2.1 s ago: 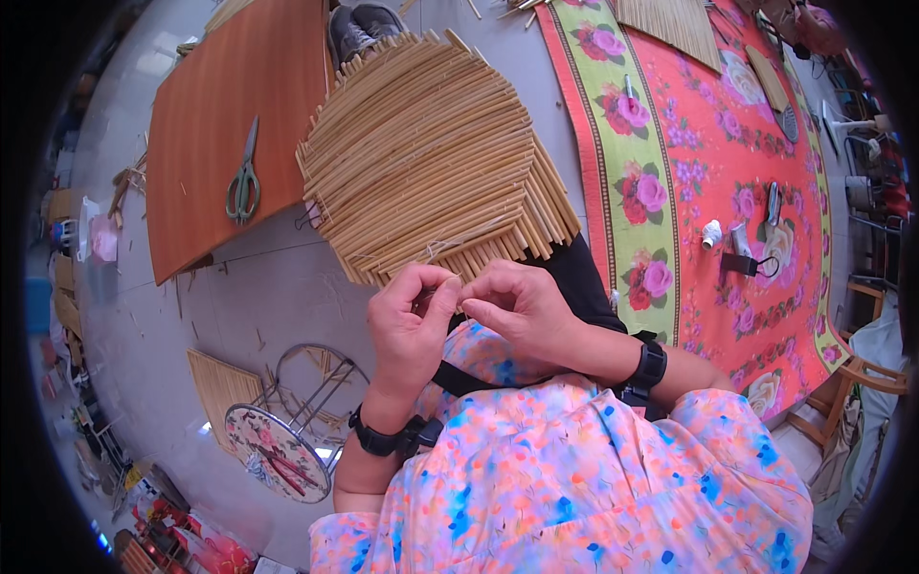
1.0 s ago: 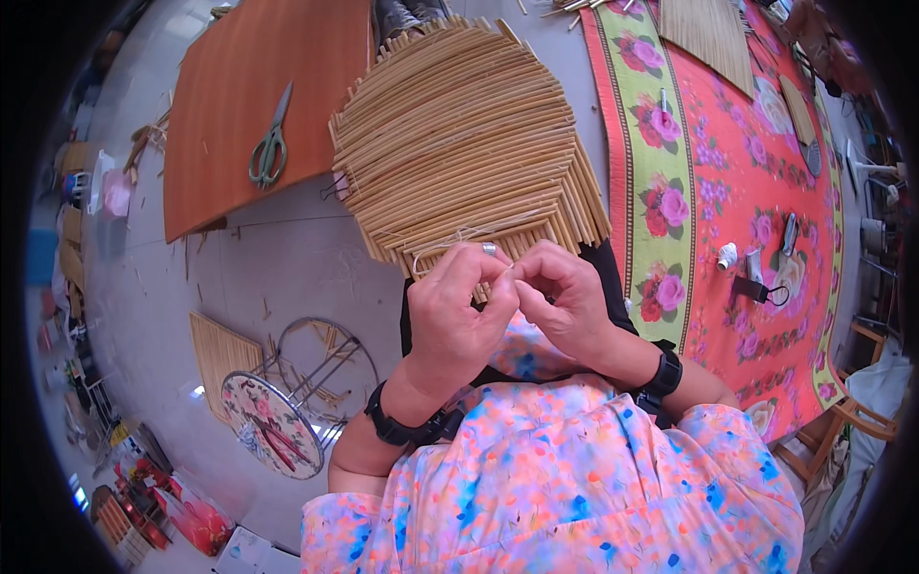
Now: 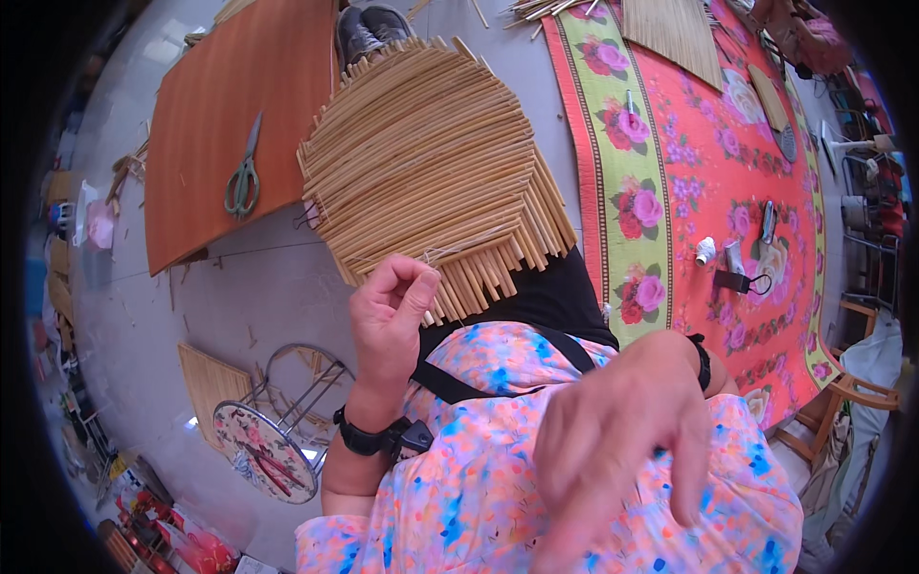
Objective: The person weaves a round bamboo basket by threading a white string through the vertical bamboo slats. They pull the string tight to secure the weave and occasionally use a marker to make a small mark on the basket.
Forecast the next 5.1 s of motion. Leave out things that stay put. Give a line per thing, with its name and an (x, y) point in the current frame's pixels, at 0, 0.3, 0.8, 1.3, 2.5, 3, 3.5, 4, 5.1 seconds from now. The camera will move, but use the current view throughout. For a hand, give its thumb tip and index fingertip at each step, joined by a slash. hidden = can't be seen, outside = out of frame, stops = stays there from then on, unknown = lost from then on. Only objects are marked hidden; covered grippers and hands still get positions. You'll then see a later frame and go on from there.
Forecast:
thin metal needle: hidden (458, 313) (479, 317) (486, 324) hidden hidden hidden hidden hidden
left hand: (431, 273)/(430, 280) (439, 275)/(439, 281) (465, 282)/(467, 283) (470, 284)/(477, 287) (452, 269)/(444, 271) (458, 269)/(448, 272) (457, 270)/(446, 273) (457, 269)/(446, 269) (458, 272)/(451, 265)
right hand: (693, 534)/(543, 568) outside (467, 287)/(452, 262) (468, 277)/(480, 279) (461, 279)/(468, 281) stops

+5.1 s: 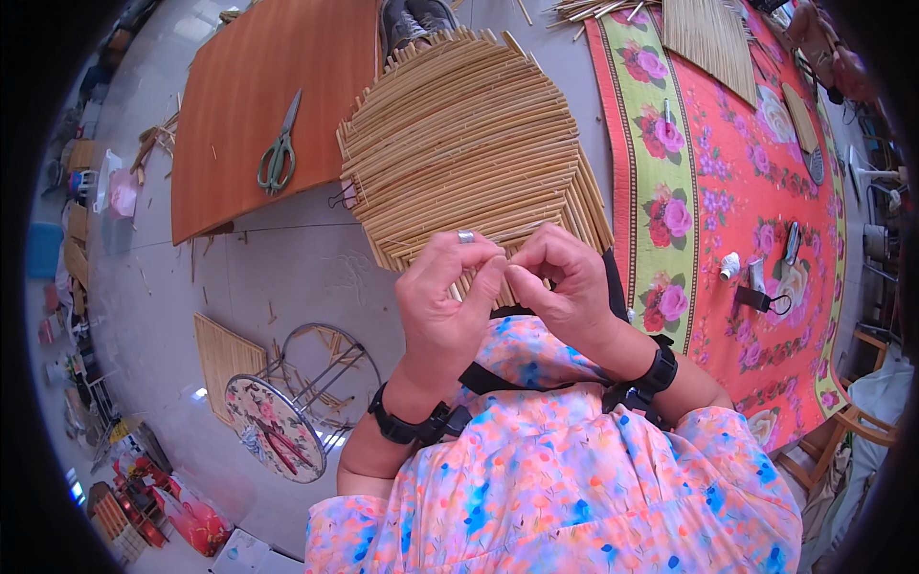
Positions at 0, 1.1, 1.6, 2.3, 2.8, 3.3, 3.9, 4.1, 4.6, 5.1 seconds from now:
white string: (488, 238) (474, 242) (476, 243) (481, 242) (481, 244) (496, 241) (441, 210) (428, 200) (448, 201) (430, 251)
left hand: (501, 262)/(495, 254) (502, 274)/(502, 275) (507, 274)/(508, 279) (485, 260)/(480, 262) (489, 261)/(484, 256) (487, 263)/(485, 255) (464, 403)/(485, 394) (454, 362)/(477, 342) (484, 283)/(482, 267) (504, 271)/(497, 268)
right hand: (504, 270)/(513, 270) (503, 270)/(499, 262) (502, 264)/(514, 271) (507, 255)/(507, 257) (500, 270)/(506, 272) (505, 282)/(509, 285) (510, 291)/(518, 292) (510, 285)/(520, 289) (511, 263)/(520, 266) (508, 282)/(515, 280)

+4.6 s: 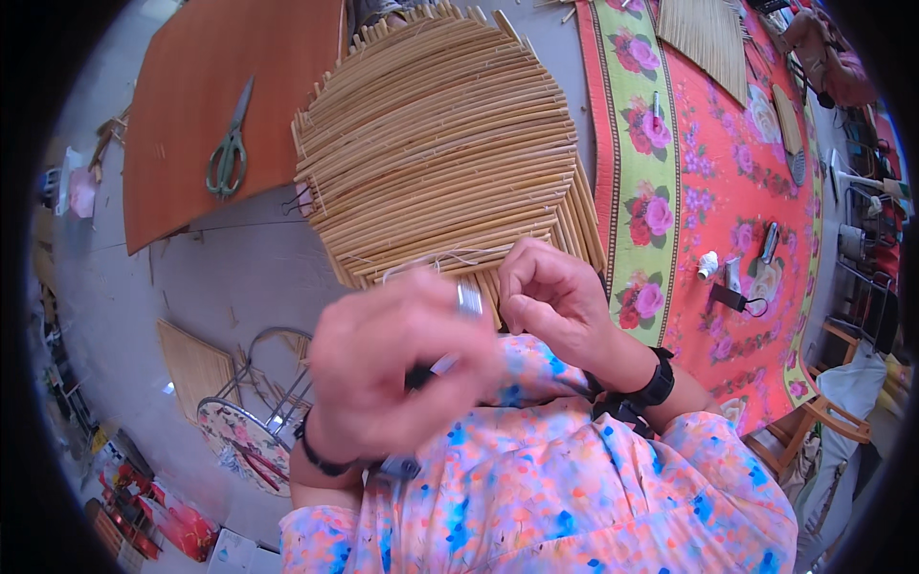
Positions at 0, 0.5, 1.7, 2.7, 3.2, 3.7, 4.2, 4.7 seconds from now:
white string: (438, 258) (410, 295) (424, 284) (432, 285) (431, 286) (430, 280) (434, 282) (421, 285)
left hand: (485, 363)/(485, 353) (499, 324)/(491, 322) (507, 324)/(496, 327) stops
right hand: (502, 305)/(512, 307) (498, 323)/(506, 320) (503, 323)/(512, 317) (501, 324)/(514, 318) (501, 327)/(514, 321) (501, 325)/(514, 320) stops

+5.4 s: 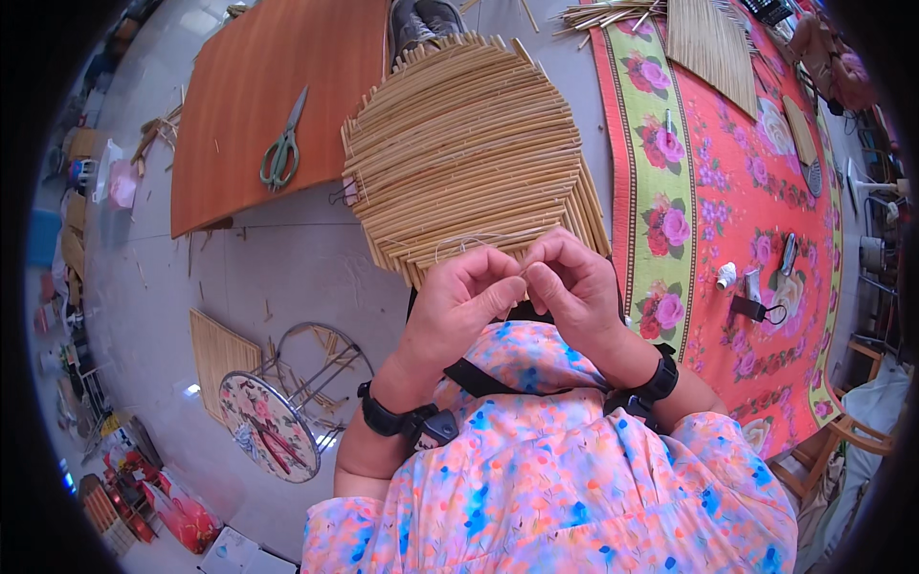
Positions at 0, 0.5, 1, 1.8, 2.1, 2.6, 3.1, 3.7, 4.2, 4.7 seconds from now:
white string: (465, 240) (466, 241) (465, 241) (510, 242) (503, 246) (458, 245) (492, 240) (443, 249) (424, 241) (423, 247)
left hand: (522, 281)/(521, 281) (522, 280)/(522, 273) (523, 276)/(519, 274) (491, 251)/(490, 240) (495, 265)/(499, 254) (521, 275)/(520, 283) (516, 276)/(516, 278) (527, 272)/(521, 273) (512, 261)/(509, 258) (516, 252)/(511, 245)
right hand: (524, 271)/(521, 268) (534, 264)/(523, 266) (528, 270)/(521, 261) (506, 278)/(506, 274) (501, 287)/(503, 284) (515, 276)/(501, 254) (515, 271)/(516, 273) (539, 249)/(539, 258) (505, 281)/(507, 273) (514, 269)/(518, 267)

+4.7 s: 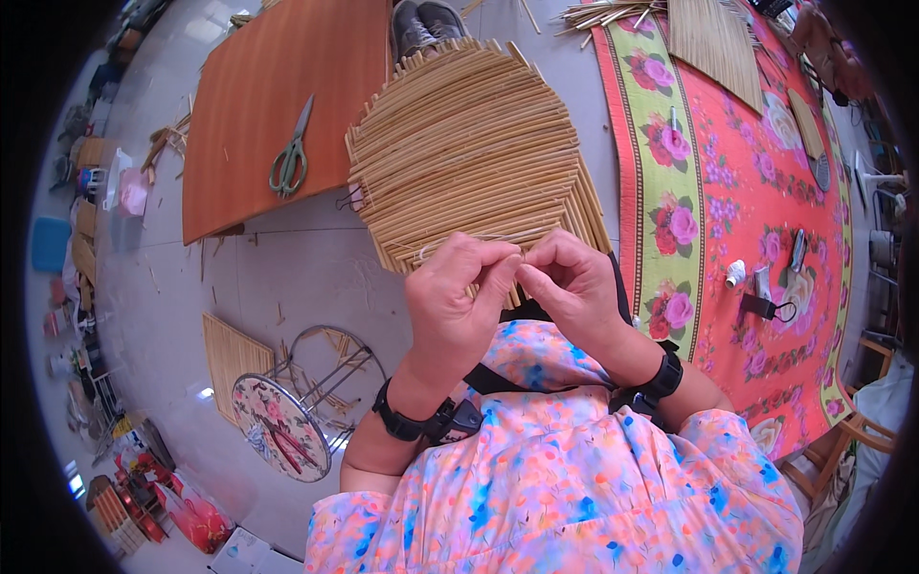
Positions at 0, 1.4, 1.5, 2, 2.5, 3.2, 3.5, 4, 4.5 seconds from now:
white string: (425, 251) (515, 252) (514, 252) (445, 243) (446, 241) (454, 240) stops
left hand: (515, 254)/(510, 248) (506, 268)/(504, 266) (503, 263)/(502, 259) (522, 266)/(509, 262) (525, 269)/(513, 266) stops

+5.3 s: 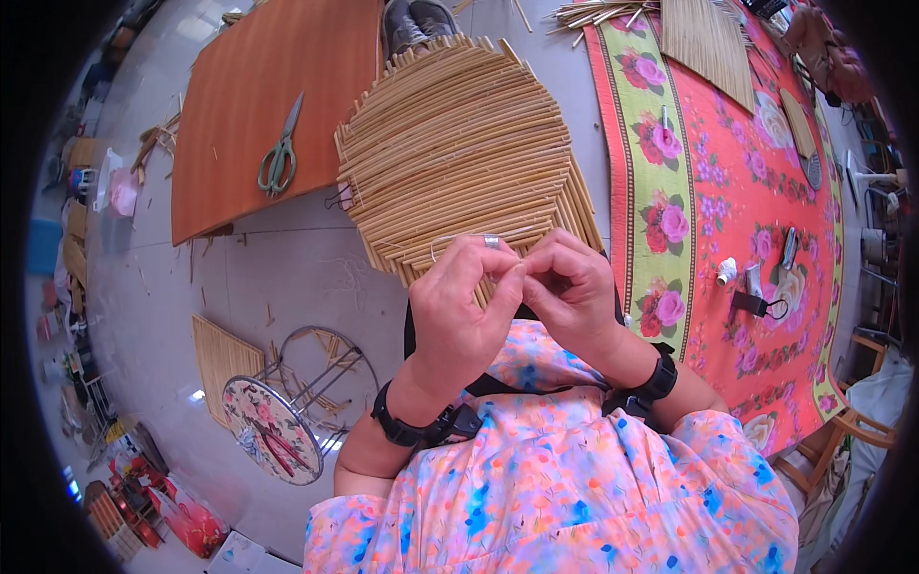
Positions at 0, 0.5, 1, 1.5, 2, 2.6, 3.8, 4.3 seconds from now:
white string: (445, 240) (445, 241) (455, 244) (455, 244) (453, 244) (457, 241) (476, 242) (509, 248)
thin metal needle: hidden (511, 299) (517, 314) (519, 317) (515, 314) (512, 313) (508, 320) (514, 310)
left hand: (519, 266)/(506, 265) (509, 271)/(505, 272) (518, 286)/(519, 284) (522, 289)/(525, 287) (516, 279)/(522, 281) (520, 285)/(519, 282) (511, 293)/(510, 292) (503, 286)/(495, 254)
right hand: (512, 280)/(516, 272) (520, 265)/(518, 251) (527, 274)/(526, 272) (529, 273)/(529, 273) (523, 263)/(516, 252) (528, 257)/(516, 259) (539, 245)/(529, 219) (527, 269)/(517, 270)

